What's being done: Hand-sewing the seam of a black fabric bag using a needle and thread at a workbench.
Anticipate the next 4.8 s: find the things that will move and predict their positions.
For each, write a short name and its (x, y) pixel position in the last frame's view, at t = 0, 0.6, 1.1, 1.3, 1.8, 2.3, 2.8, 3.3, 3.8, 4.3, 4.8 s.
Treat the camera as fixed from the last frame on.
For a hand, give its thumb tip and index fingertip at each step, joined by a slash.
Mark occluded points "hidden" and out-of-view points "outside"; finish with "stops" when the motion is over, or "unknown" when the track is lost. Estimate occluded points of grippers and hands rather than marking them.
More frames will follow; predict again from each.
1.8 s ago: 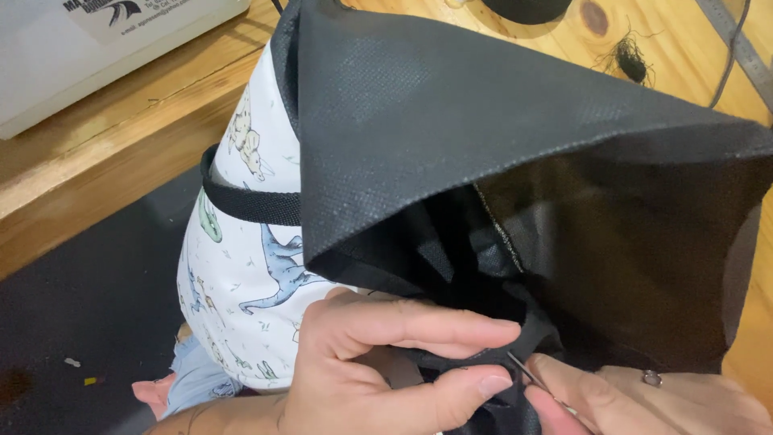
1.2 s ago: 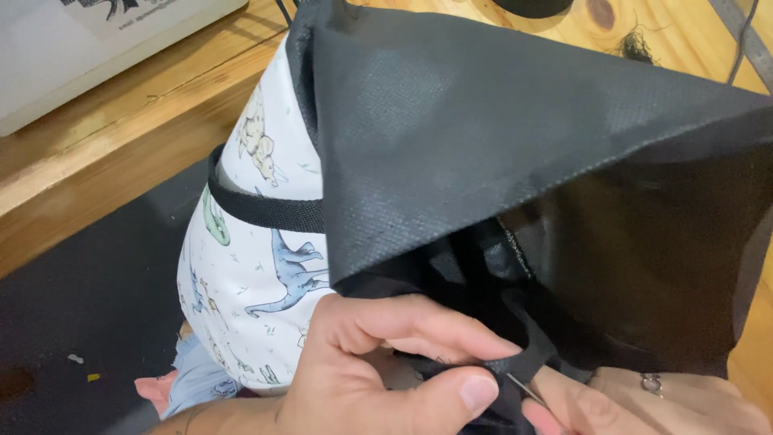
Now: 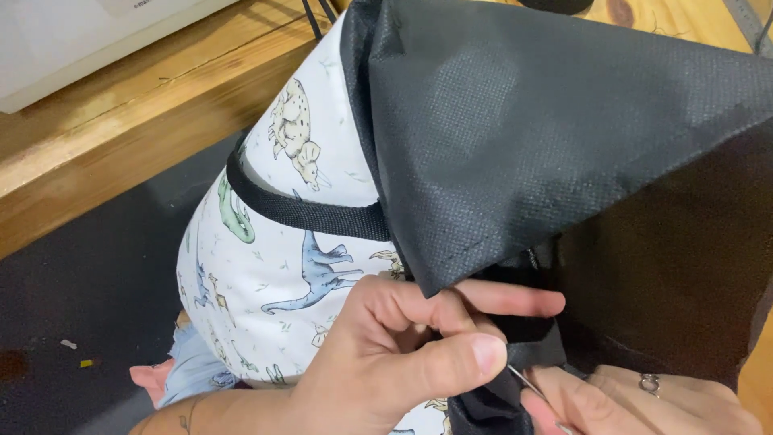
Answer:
black and dinosaur-print fabric bag: (444, 208) (443, 209) (454, 219) (466, 226) (460, 235) (499, 262) (503, 278) (498, 266) (498, 274) (509, 292) (504, 287)
metal scissors: (558, 421) (564, 424) (658, 417) (624, 417) (636, 429) (659, 412) outside outside outside outside outside
left hand: (499, 345)/(503, 383) (496, 354)/(508, 381) (504, 362)/(523, 358) (525, 390)/(542, 354) (561, 418)/(568, 398) (583, 413)/(578, 400) (567, 391)/(555, 370) (580, 405)/(579, 390) (575, 424)/(605, 294) outside/(614, 400) (601, 402)/(587, 392)
right hand: (532, 392)/(523, 380) (535, 389)/(534, 397) (629, 382)/(523, 341) outside/(551, 365) (566, 389)/(558, 387) (602, 362)/(620, 400) (765, 327)/(734, 359) (573, 420)/(587, 376) (609, 434)/(595, 396) (639, 424)/outside (650, 397)/(614, 388)

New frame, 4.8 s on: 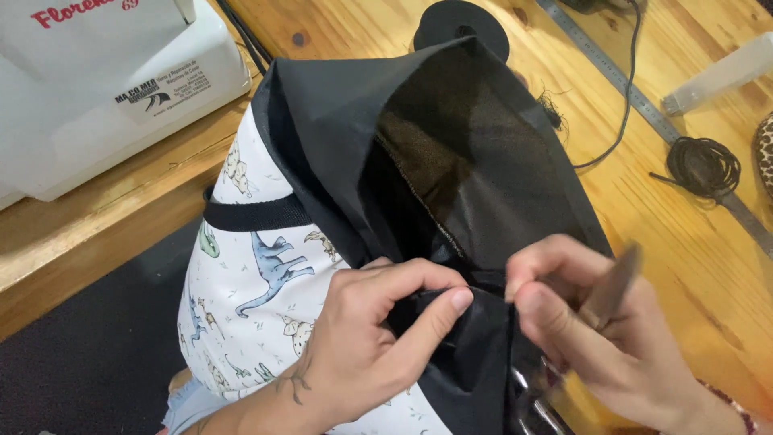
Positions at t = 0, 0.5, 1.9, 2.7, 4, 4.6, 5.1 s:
black and dinosaur-print fabric bag: (386, 230) (393, 241) (387, 224) (370, 222) (363, 219) (368, 225) (371, 222)
metal scissors: (589, 324) (571, 347) hidden hidden (554, 369) (544, 362) (581, 349)
left hand: (469, 296)/(468, 297) (486, 309)/(481, 315) (470, 315)/(472, 292) (445, 337)/(418, 363) (431, 322)/(434, 347) (427, 334)/(421, 355) (432, 281)/(412, 314)
right hand: (526, 297)/(514, 306) (505, 321)/(502, 342) (648, 278)/(567, 253) (480, 378)/(484, 334) (503, 318)/(488, 335) (495, 328)/(496, 372) (510, 312)/(507, 339)

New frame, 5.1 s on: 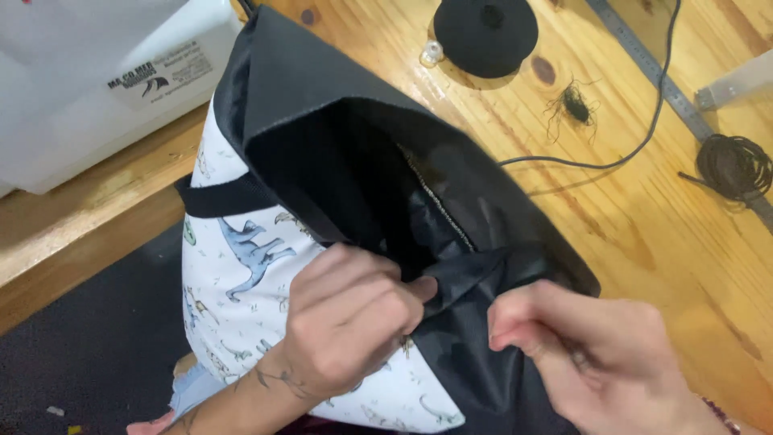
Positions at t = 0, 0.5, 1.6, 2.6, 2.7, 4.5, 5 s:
black and dinosaur-print fabric bag: (368, 224) (369, 228) (359, 235) (369, 237) (352, 242) (387, 235) (380, 231)
metal scissors: (582, 360) (563, 411) (586, 383) (572, 376) (570, 376) (500, 392) (492, 388)
left hand: (430, 288)/(409, 321) (422, 351)/(420, 362) (429, 368)/(440, 342) (447, 368)/(437, 346) (442, 364)/(441, 344) (452, 365)/(440, 342) (440, 353)/(429, 333)
right hand: (511, 319)/(506, 346) (487, 346)/(463, 326) (501, 365)/(526, 328) (536, 328)/(547, 352) (524, 402)/(521, 387) (501, 408)/(467, 379) (476, 393)/(452, 358)

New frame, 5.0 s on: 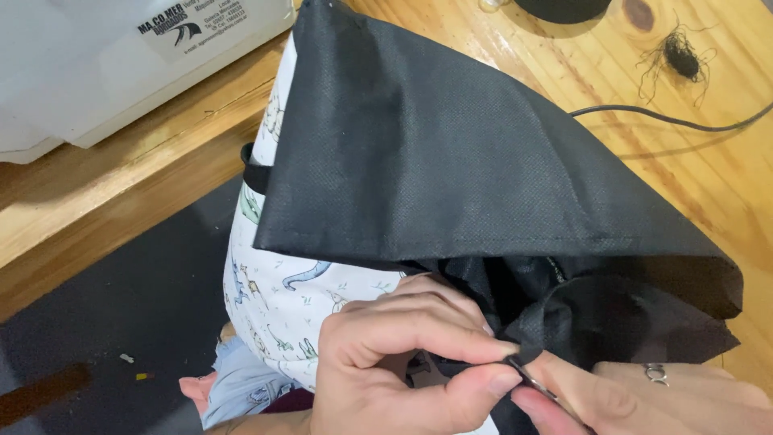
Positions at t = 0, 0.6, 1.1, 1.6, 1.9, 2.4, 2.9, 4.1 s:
black and dinosaur-print fabric bag: (444, 220) (434, 223) (429, 226) (434, 227) (438, 229) (440, 232) (430, 234) (433, 236)
metal scissors: (553, 399) (592, 387) (575, 402) (571, 404) (571, 413) (591, 396) hidden outside
left hand: (519, 377)/(505, 351) (513, 384)/(508, 350) (512, 386)/(505, 357) (520, 392)/(513, 362) (520, 389)/(513, 361) (520, 385)/(513, 358) (525, 391)/(511, 356) (528, 378)/(523, 354)
right hand: (534, 403)/(505, 359) (556, 398)/(538, 378) (566, 410)/(538, 366) (555, 412)/(534, 388) (560, 395)/(537, 358) (557, 394)/(544, 364) (712, 421)/(624, 371) (694, 293)/(670, 290)

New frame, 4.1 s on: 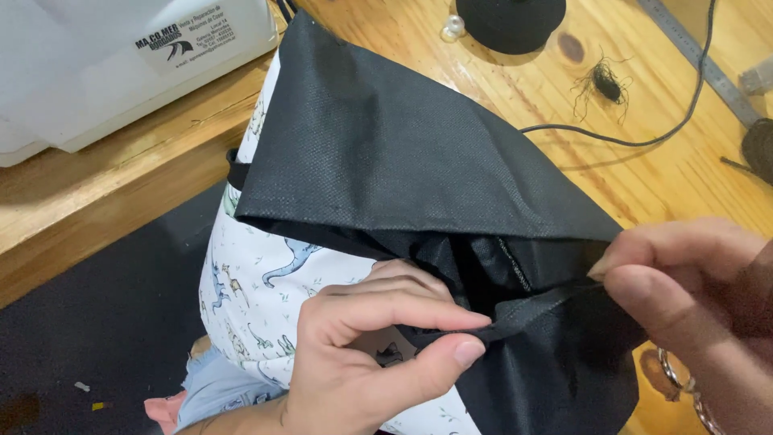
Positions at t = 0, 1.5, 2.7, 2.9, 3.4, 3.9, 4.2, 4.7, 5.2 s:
black and dinosaur-print fabric bag: (405, 230) (412, 196) (404, 208) (401, 212) (395, 212) (405, 204) stops
metal scissors: (694, 369) (610, 352) (680, 385) (671, 368) (681, 371) (667, 402) (665, 398) (689, 365) (639, 382)
left hand: (483, 345)/(479, 324) (549, 311)/(536, 286) (551, 323)/(544, 306) (534, 320)/(538, 321) (556, 358)/(539, 325) (538, 334)/(534, 322) (538, 295)/(533, 320) (575, 396)/(548, 321) (536, 335)/(516, 310)
right hand: (621, 279)/(604, 278) (580, 359)/(602, 356) (565, 357)/(572, 365) (567, 363)/(576, 382) (564, 366)/(539, 324) (531, 363)/(534, 362) (549, 387)/(551, 374) (563, 372)/(577, 295) (603, 361)/(603, 366)

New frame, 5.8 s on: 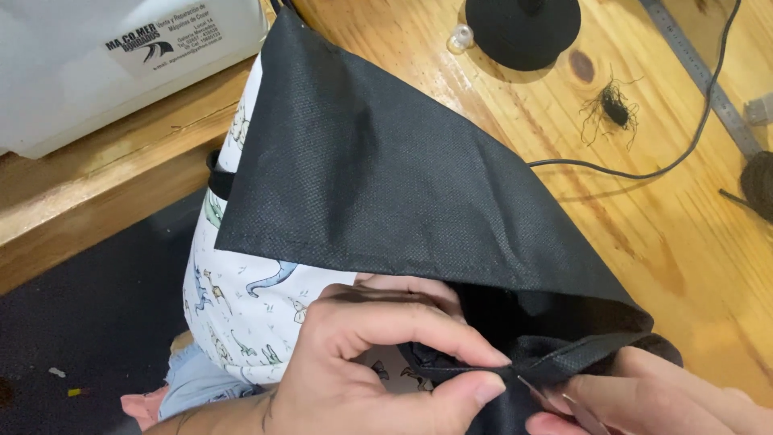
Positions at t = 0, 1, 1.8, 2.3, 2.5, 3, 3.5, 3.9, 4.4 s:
metal scissors: (577, 413) (564, 410) (561, 409) (555, 409) (555, 407) (554, 403) (560, 400) (578, 386) (601, 374)
left hand: (504, 381)/(501, 364) (511, 377)/(502, 355) (512, 378)/(502, 346) (506, 370)/(505, 345) (505, 369)/(505, 343) (502, 366)/(496, 338) (499, 375)/(499, 344) (500, 371)/(504, 345) (496, 364)/(493, 345)
right hand: (546, 417)/(547, 397) (539, 395)/(545, 405) (526, 382)/(524, 365) (533, 379)/(531, 355) (526, 377)/(522, 357) (525, 359)/(514, 360) (512, 377)/(519, 384) (537, 397)/(587, 405) (549, 378)/(556, 393)

